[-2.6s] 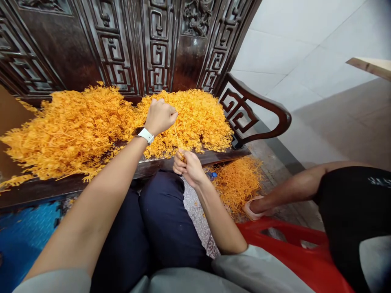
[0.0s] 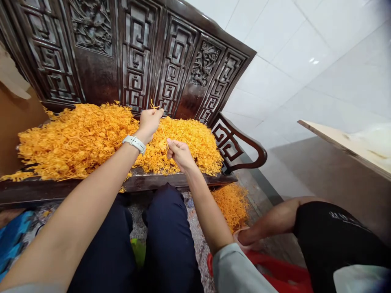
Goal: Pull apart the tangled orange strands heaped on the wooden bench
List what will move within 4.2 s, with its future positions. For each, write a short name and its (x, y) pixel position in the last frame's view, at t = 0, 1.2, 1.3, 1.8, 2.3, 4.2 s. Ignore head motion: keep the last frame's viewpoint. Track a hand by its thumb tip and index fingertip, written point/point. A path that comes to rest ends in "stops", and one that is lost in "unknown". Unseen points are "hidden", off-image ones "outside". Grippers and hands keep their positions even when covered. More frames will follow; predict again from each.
thin orange strand: (155, 107) (155, 110) (157, 105) (173, 123) (201, 160) hidden
left hand: (164, 110)/(155, 120) (142, 100)/(149, 111) (143, 103)/(152, 113) (177, 121)/(179, 123) (192, 165)/(200, 153) (127, 156)/(129, 152)
right hand: (168, 139)/(171, 150) (150, 188)/(153, 176) (159, 174)/(161, 169) (187, 146)/(187, 142) (207, 169)/(205, 169) unknown

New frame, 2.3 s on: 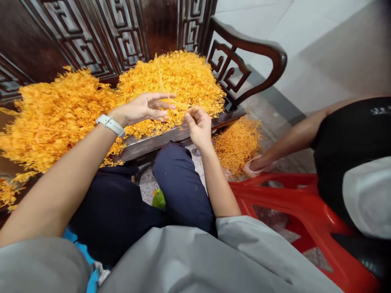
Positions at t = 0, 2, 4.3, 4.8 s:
left hand: (166, 116)/(175, 97) (107, 133)/(109, 129) unknown

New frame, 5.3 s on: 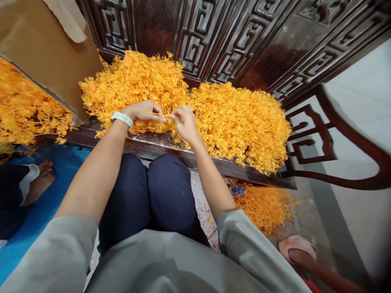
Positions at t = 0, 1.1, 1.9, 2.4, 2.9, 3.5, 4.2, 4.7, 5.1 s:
branched orange sprig: (167, 117) (200, 137) (217, 146) (260, 139) (245, 161) (219, 159) (212, 111) (221, 134) (217, 136)
right hand: (171, 115)/(170, 119) (203, 124)/(207, 126) (225, 131)/(231, 129) (266, 125)/(266, 132) (257, 143)/(255, 150) (236, 152)/(230, 154) (247, 147)/(244, 139) (242, 122)/(235, 128) (224, 133)/(221, 133)

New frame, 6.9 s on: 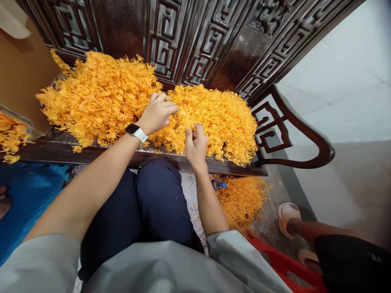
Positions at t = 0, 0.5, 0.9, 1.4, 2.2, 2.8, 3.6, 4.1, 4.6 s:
branched orange sprig: (180, 122) (153, 112) (166, 116) (188, 123) (186, 130) (156, 106) (183, 122) (197, 115) (205, 142)
left hand: (169, 112)/(173, 116) (150, 106)/(153, 110) (160, 102)/(161, 109) (174, 112)/(181, 114) (178, 105)/(177, 115) (151, 93)/(157, 92) (181, 111)/(180, 117) (198, 114)/(190, 122) (205, 133)/(201, 138)
right hand: (187, 127)/(187, 131) (159, 200)/(151, 213) (223, 118)/(206, 125) (207, 119)/(197, 129) (196, 147)/(186, 168) (122, 227)/(130, 238) (194, 110)/(195, 104) (211, 103)/(199, 111) (235, 95)/(223, 107)

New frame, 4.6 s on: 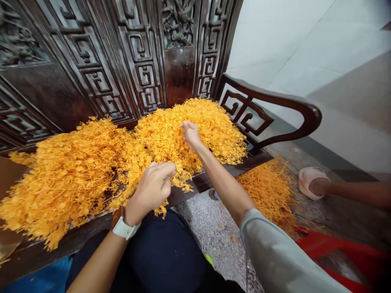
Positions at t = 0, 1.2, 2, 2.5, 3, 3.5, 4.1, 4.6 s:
branched orange sprig: (171, 181) (150, 177) (138, 173) (150, 170) (147, 158) (121, 169) (138, 166) (139, 161)
left hand: (168, 170)/(165, 179) (146, 154)/(153, 160) (127, 148)/(136, 161) (152, 156)/(150, 173) (131, 146)/(134, 156) (100, 153)/(98, 159) (122, 147)/(126, 157) (137, 147)/(131, 159)
right hand: (183, 115)/(182, 127) (177, 128)/(183, 121) (136, 147)/(147, 142) (163, 122)/(166, 136) (157, 136)/(162, 141) (127, 198)/(132, 191) (148, 151)/(153, 157) (153, 167)/(161, 169)

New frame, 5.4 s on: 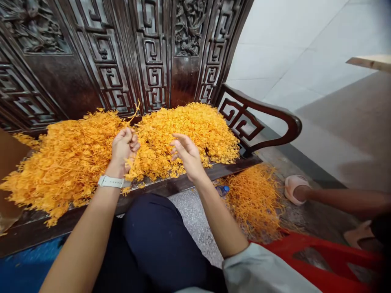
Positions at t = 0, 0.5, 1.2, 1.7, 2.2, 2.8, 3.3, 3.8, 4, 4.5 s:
branched orange sprig: (133, 134) (147, 140) (154, 149) (156, 147) (134, 134) (133, 129) (165, 147) (136, 128) (146, 141) (161, 147)
left hand: (128, 126)/(128, 135) (155, 137)/(147, 142) (161, 143)/(155, 149) (159, 143)/(152, 147) (134, 133)/(134, 139) (131, 126)/(137, 129) (165, 153)/(166, 155) (138, 135)/(136, 138) (147, 137)/(141, 140) (160, 143)/(158, 153)
right hand: (178, 143)/(176, 138) (168, 137)/(170, 142) (193, 130)/(194, 130) (174, 134)/(176, 142) (215, 148)/(209, 147) (152, 153)/(152, 155) (171, 143)/(171, 147) (195, 134)/(192, 119) (180, 137)/(181, 136) (162, 145)/(165, 153)

